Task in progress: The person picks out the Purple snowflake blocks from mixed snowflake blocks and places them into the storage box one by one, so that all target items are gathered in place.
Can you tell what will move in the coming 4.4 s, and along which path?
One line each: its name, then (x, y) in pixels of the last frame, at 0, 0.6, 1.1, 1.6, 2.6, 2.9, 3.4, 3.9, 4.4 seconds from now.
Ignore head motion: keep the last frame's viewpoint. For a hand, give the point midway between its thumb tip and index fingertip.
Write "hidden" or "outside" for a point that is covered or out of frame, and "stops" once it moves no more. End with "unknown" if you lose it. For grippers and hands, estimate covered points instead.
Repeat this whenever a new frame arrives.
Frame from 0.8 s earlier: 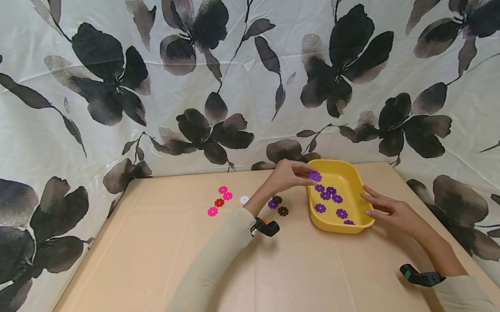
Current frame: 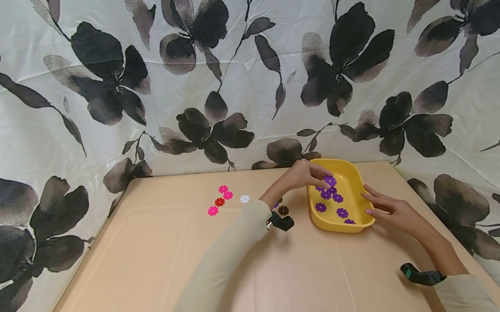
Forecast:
purple snowflake block: (330, 180) (337, 182) (339, 183) (332, 202) stops
purple snowflake block: hidden (272, 190) (272, 190) (272, 190) (272, 190) (271, 190) (269, 180) stops
left hand: (330, 182) (337, 183) (340, 183) (328, 181) (271, 191) (270, 193) (268, 181) stops

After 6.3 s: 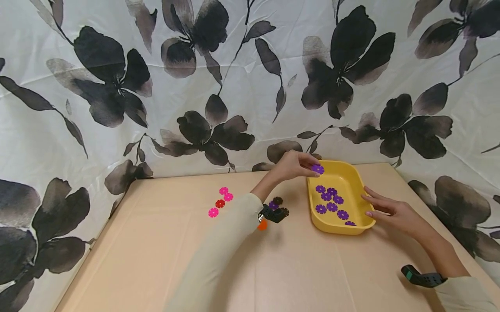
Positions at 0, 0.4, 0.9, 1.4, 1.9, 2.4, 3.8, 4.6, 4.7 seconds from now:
purple snowflake block: (318, 169) (329, 169) (328, 169) (337, 169) (345, 172) (347, 173) (345, 193) stops
left hand: (319, 171) (329, 171) (328, 170) (338, 171) (345, 174) (348, 174) (298, 179) (272, 201) (273, 201)

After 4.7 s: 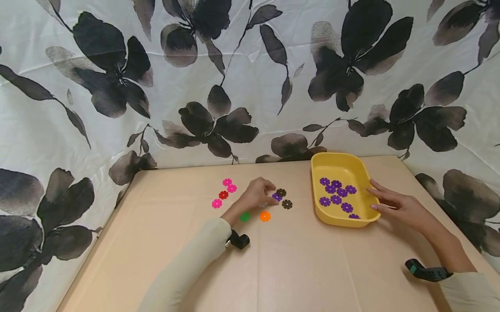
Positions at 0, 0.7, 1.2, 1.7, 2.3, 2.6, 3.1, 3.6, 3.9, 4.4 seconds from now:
purple snowflake block: (277, 197) (275, 194) (279, 186) (284, 181) (293, 178) (295, 177) (300, 175) (306, 170) (320, 169) (334, 164)
left hand: (276, 196) (275, 197) (278, 188) (283, 182) (292, 178) (294, 177) (298, 175) (306, 170) (319, 169) (334, 165)

